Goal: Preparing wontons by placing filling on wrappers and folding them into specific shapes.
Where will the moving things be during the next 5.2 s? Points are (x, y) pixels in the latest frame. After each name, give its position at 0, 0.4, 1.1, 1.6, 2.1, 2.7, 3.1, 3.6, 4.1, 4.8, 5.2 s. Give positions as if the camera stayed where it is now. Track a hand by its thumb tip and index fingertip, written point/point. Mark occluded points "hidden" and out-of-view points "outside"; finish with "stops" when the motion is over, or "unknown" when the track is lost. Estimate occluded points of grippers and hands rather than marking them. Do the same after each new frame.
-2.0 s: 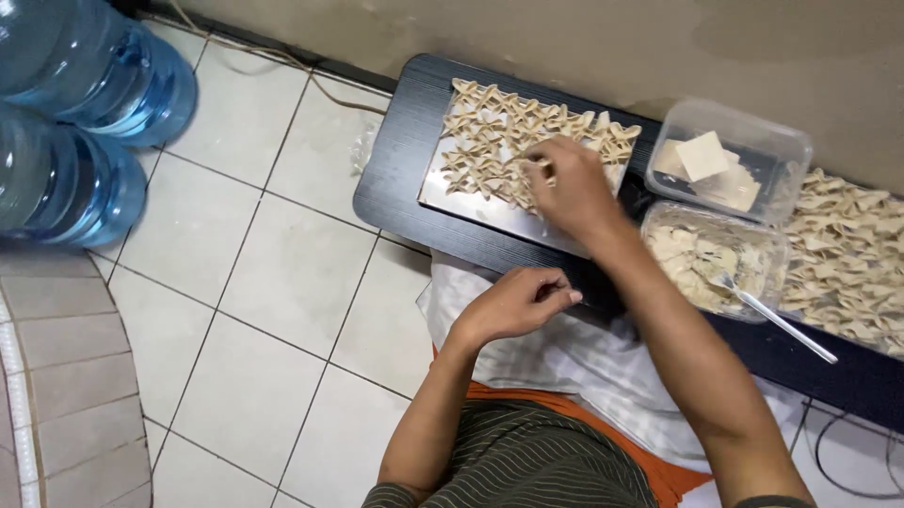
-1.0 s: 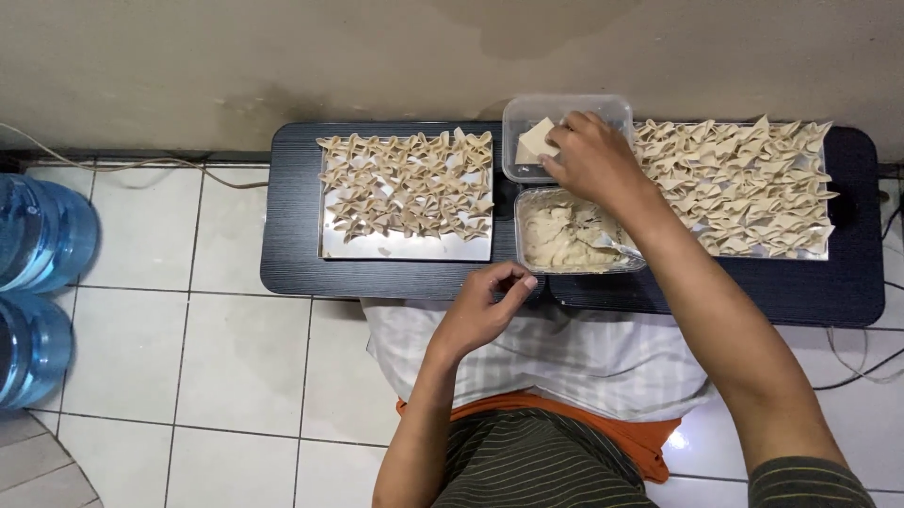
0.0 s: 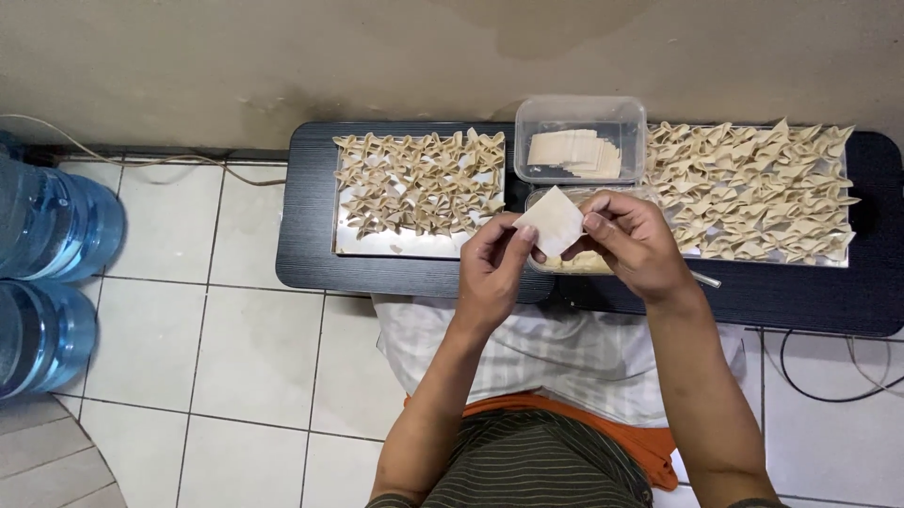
square wonton wrapper: (552, 222) (539, 229) (539, 238) (539, 240) (539, 238) (544, 238) (541, 238) (551, 244) (562, 240) (559, 242) (546, 237)
metal fork: (702, 278) (702, 278) (655, 268) (622, 275) (665, 216) (670, 214) (678, 215) (701, 213) (720, 207) (680, 228) (669, 250)
left hand: (530, 229)/(540, 224) (545, 240)/(556, 244) (532, 245)/(540, 254) (528, 244)/(541, 255) (526, 241)/(542, 257) (531, 240)/(545, 255) (528, 239)/(541, 258) (536, 238)/(553, 251) (553, 241)/(565, 245) (547, 246)/(563, 262) (534, 246)/(552, 264)
right hand: (589, 214)/(581, 225) (554, 269)/(548, 257) (641, 305)/(632, 269) (635, 278)/(600, 273) (645, 217)/(629, 234) (668, 208)/(641, 218) (692, 205)/(661, 213) (724, 200)/(689, 209) (759, 193)/(724, 197) (716, 214)/(683, 220) (705, 258)/(679, 244)

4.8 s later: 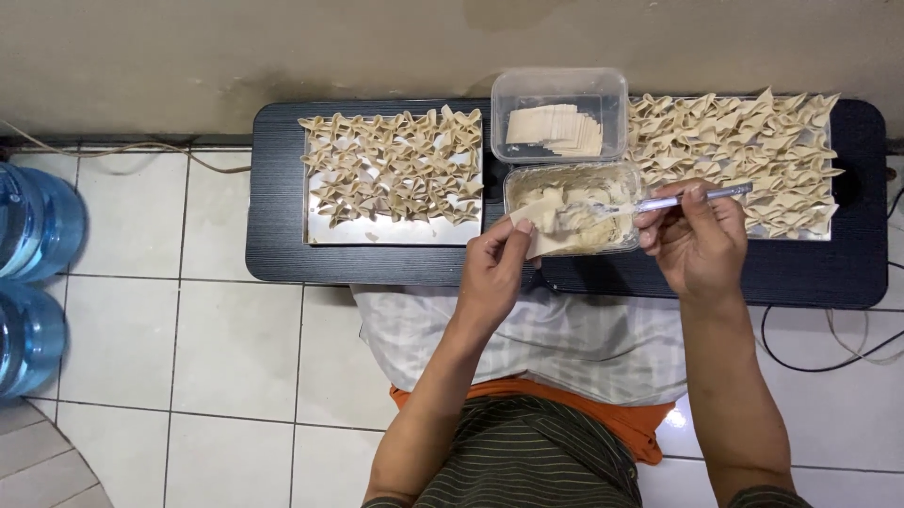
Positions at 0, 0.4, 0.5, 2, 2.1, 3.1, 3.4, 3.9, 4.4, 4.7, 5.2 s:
square wonton wrapper: (537, 223) (524, 217) (522, 215) (518, 229) (519, 230) (514, 227) (509, 215) (512, 219) stops
metal fork: (660, 203) (653, 226) (648, 235) (638, 265) (638, 266) (647, 262) (639, 261) (638, 258) (634, 258) (627, 264) (635, 260)
left hand: (526, 227)/(543, 243) (513, 227)/(532, 246) (510, 229)/(527, 251) (505, 254)/(528, 274) (505, 254)/(529, 277) (500, 251)/(524, 251) (503, 255)/(513, 228) (507, 247)/(524, 255) (498, 244)/(513, 272) (493, 244)/(511, 266) (490, 242)/(514, 251)
right hand: (698, 187)/(665, 195) (687, 233)/(661, 219) (679, 244)/(656, 233) (670, 280)/(661, 272) (670, 281)/(662, 270) (672, 275)/(660, 251) (655, 276)/(650, 259) (658, 274)/(643, 262) (654, 276)/(646, 245) (650, 280)/(642, 272) (653, 272)/(642, 258)

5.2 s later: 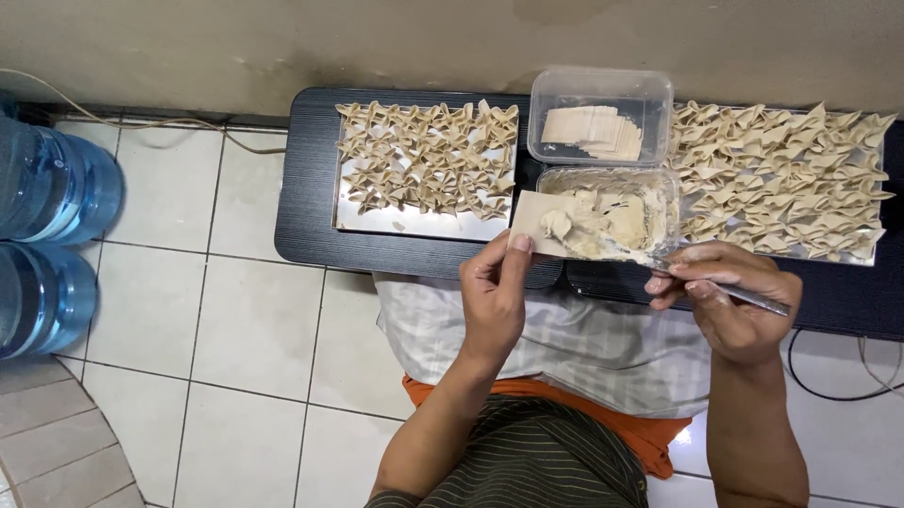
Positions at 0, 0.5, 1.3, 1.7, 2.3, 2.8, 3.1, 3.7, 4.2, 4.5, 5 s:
metal fork: (674, 270) (676, 280) (671, 268) (668, 258) (652, 245) (652, 254) (655, 254) (684, 263) (676, 274) (676, 273) (669, 272)
left hand: (524, 242)/(548, 253) (534, 243)/(558, 240) (533, 242)/(562, 239) (530, 237)/(551, 247) (532, 243)/(559, 244) (529, 241)/(557, 236) (528, 242)/(560, 238) (527, 241)/(555, 234) (517, 238)/(534, 274) (521, 239)/(545, 258) (531, 247)/(554, 252)
right hand: (692, 284)/(681, 268) (692, 300)/(685, 282) (695, 283)/(687, 267) (704, 268)/(684, 246) (698, 254)/(681, 239) (704, 261)/(682, 252) (707, 257)/(686, 251) (707, 275)/(699, 254) (702, 289)/(693, 279) (696, 285)/(691, 278) (696, 294)/(683, 279)

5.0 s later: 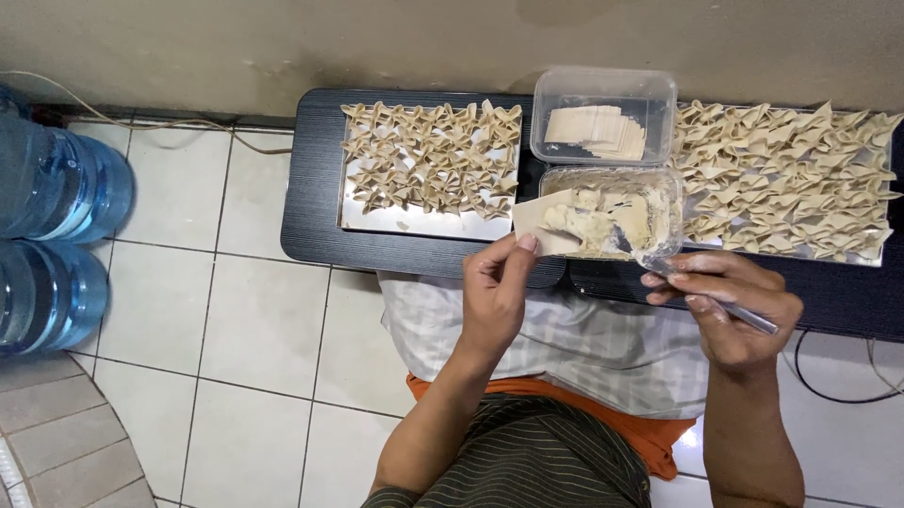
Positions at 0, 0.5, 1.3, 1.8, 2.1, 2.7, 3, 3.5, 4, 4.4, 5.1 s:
left hand: (529, 246)/(552, 251) (526, 247)/(548, 249) (515, 242)/(552, 236) (530, 235)/(554, 251) (532, 239)/(550, 262) (534, 242)/(551, 272) (536, 250)/(548, 280) (547, 242)/(555, 217) (539, 242)/(561, 235) (535, 234)/(562, 229) (545, 249)/(561, 244)
right hand: (695, 293)/(681, 279) (686, 292)/(679, 261) (689, 287)/(681, 266) (688, 294)/(680, 287) (689, 284)/(681, 272) (683, 292)/(671, 271) (689, 286)/(682, 265) (689, 288)/(681, 283) (691, 277)/(680, 267) (688, 288)/(664, 267) (696, 288)/(685, 266)

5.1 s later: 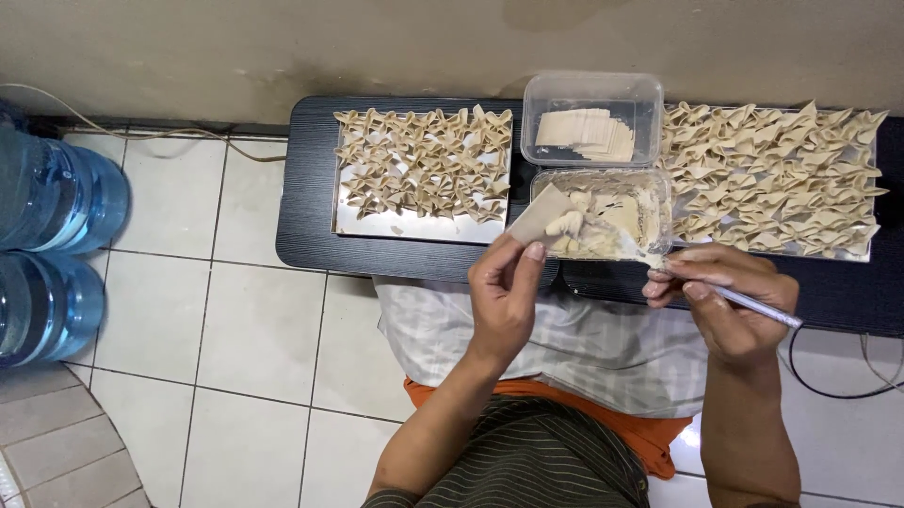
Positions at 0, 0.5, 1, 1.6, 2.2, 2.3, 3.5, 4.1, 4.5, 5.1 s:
metal fork: (678, 272) (675, 280) (667, 284) (662, 278) (665, 278) (659, 280) (668, 283) (667, 275) (664, 272) (669, 287)
left hand: (539, 249)/(555, 245) (533, 244)/(547, 225) (526, 233)/(547, 246) (533, 239)/(562, 227) (529, 242)/(554, 253) (534, 241)/(554, 239) (535, 244)/(558, 245) (519, 240)/(545, 247) (526, 231)/(547, 245) (534, 244)/(552, 239)
right hand: (689, 286)/(677, 265) (670, 294)/(668, 274) (676, 294)/(657, 268) (664, 292)/(660, 280) (668, 293)/(666, 265) (670, 297)/(665, 274) (675, 301)/(674, 280) (683, 291)/(682, 265) (688, 295)/(671, 269) (681, 310)/(671, 278)

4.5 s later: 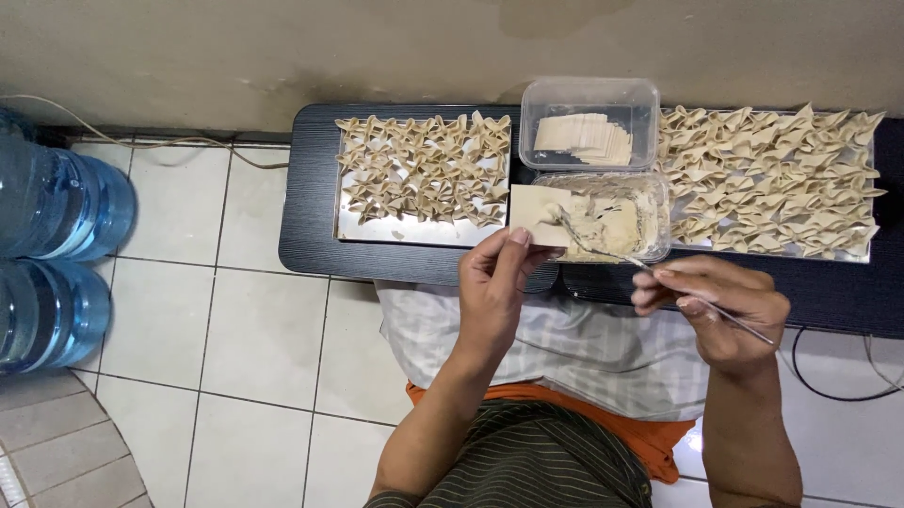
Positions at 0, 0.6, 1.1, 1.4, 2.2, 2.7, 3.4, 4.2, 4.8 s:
left hand: (522, 235)/(543, 249) (530, 248)/(548, 242) (532, 237)/(550, 266) (526, 238)/(545, 263) (517, 238)/(543, 251) (522, 239)/(529, 266) (525, 244)/(543, 254) (518, 236)/(531, 266) (514, 238)/(530, 269)
right hand: (684, 298)/(666, 271) (677, 313)/(666, 281) (679, 317)/(656, 282) (658, 301)/(652, 258) (665, 310)/(645, 283) (674, 308)/(670, 277) (681, 315)/(668, 294) (660, 317)/(663, 298) (675, 314)/(653, 290)

